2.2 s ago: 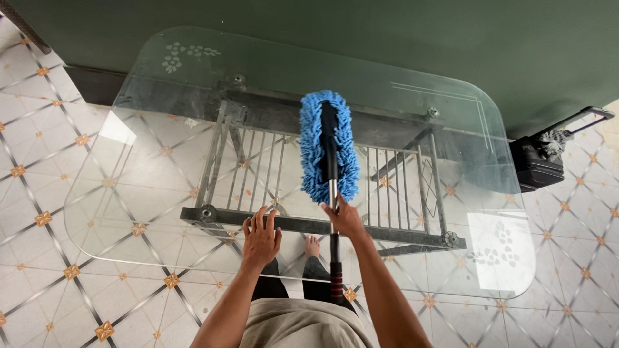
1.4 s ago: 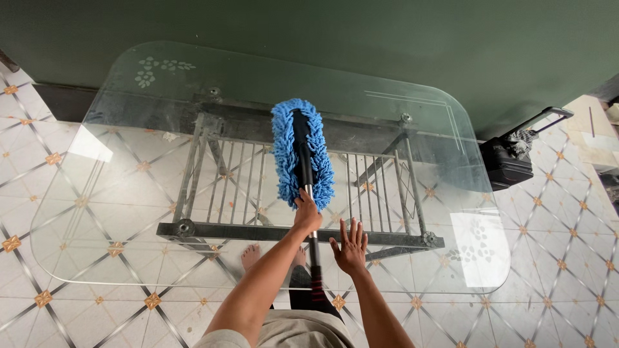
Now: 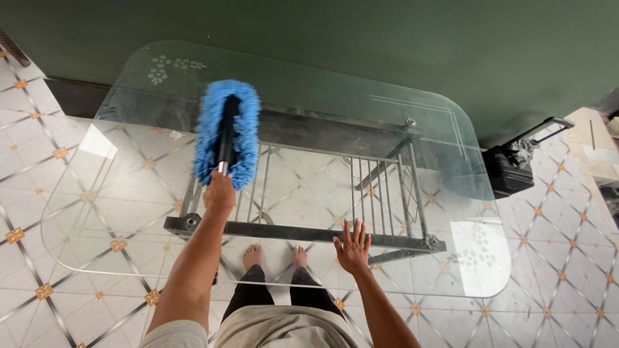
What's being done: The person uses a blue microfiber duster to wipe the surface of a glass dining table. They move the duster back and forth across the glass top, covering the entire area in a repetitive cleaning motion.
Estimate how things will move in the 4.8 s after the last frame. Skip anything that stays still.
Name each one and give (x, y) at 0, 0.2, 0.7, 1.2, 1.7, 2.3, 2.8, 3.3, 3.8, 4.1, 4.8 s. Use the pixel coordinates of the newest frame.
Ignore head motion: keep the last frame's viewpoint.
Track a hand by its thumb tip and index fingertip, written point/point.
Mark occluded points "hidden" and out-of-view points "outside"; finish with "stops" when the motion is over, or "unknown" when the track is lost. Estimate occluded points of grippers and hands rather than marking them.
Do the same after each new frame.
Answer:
blue microfiber duster: (226, 147) (223, 152) (314, 188) (322, 187) (330, 186) (330, 186) (328, 187) (328, 185) (326, 184) (324, 183) (303, 181)
left hand: (235, 176)/(224, 180) (226, 182)/(214, 183) (299, 213)/(287, 211) (308, 219)/(295, 210) (314, 215)/(302, 202) (311, 220)/(303, 203) (308, 217)/(302, 200) (311, 219)/(302, 199) (327, 212)/(310, 207) (321, 207)/(312, 209) (313, 198)/(303, 208)
right hand: (335, 238)/(346, 220) (335, 237)/(346, 219) (333, 236)/(344, 217) (334, 236)/(344, 217) (333, 238)/(344, 220) (330, 241)/(343, 223) (329, 242)/(341, 225) (329, 241)/(341, 224) (325, 240)/(340, 223) (317, 238)/(334, 218) (336, 254)/(337, 227)

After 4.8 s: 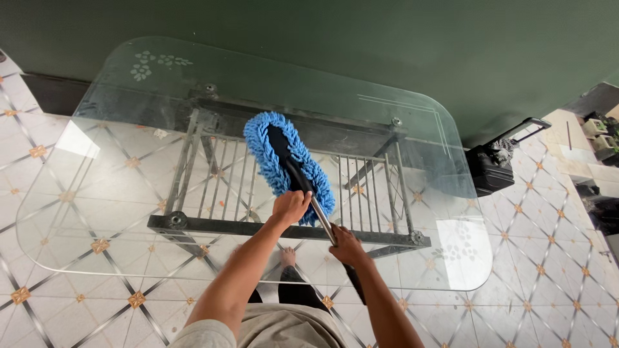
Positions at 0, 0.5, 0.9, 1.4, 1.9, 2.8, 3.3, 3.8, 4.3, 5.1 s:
blue microfiber duster: (299, 178) (304, 238) (294, 248) (296, 241) (302, 217) (302, 235) (300, 248) (359, 205) (356, 203) (289, 212)
left hand: (310, 194)/(299, 205) (288, 245)/(276, 214) (285, 260)/(271, 228) (287, 248)/(278, 218) (292, 221)/(284, 196) (290, 245)/(282, 213) (273, 253)/(260, 223) (246, 228)/(231, 209) (241, 222)/(223, 202) (240, 222)/(222, 202)
right hand: (331, 250)/(332, 223) (350, 267)/(347, 229) (299, 257)/(301, 237) (300, 249)/(303, 232) (305, 224)/(307, 209) (318, 244)/(307, 224) (328, 258)/(331, 241) (358, 227)/(372, 230) (352, 223)/(367, 227) (300, 237)/(313, 227)

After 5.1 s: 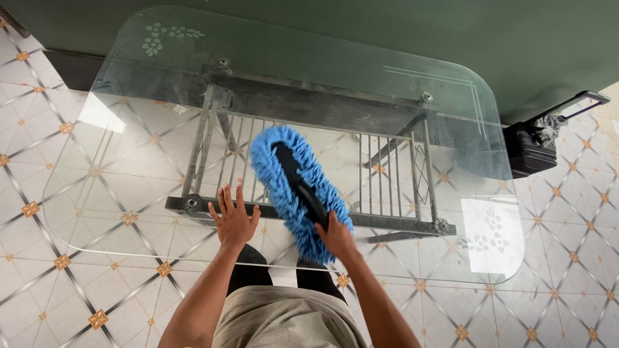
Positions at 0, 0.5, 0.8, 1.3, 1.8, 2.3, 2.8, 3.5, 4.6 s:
blue microfiber duster: (307, 198) (367, 214) (392, 200) (395, 190) (380, 164) (288, 188) (359, 187) (401, 179) (321, 192)
right hand: (318, 224)/(331, 214) (367, 243)/(383, 242) (381, 229)/(400, 226) (386, 214)/(397, 214) (374, 185)/(385, 182) (312, 219)/(314, 197) (381, 222)/(390, 211) (365, 197)/(389, 192) (335, 261)/(337, 262)

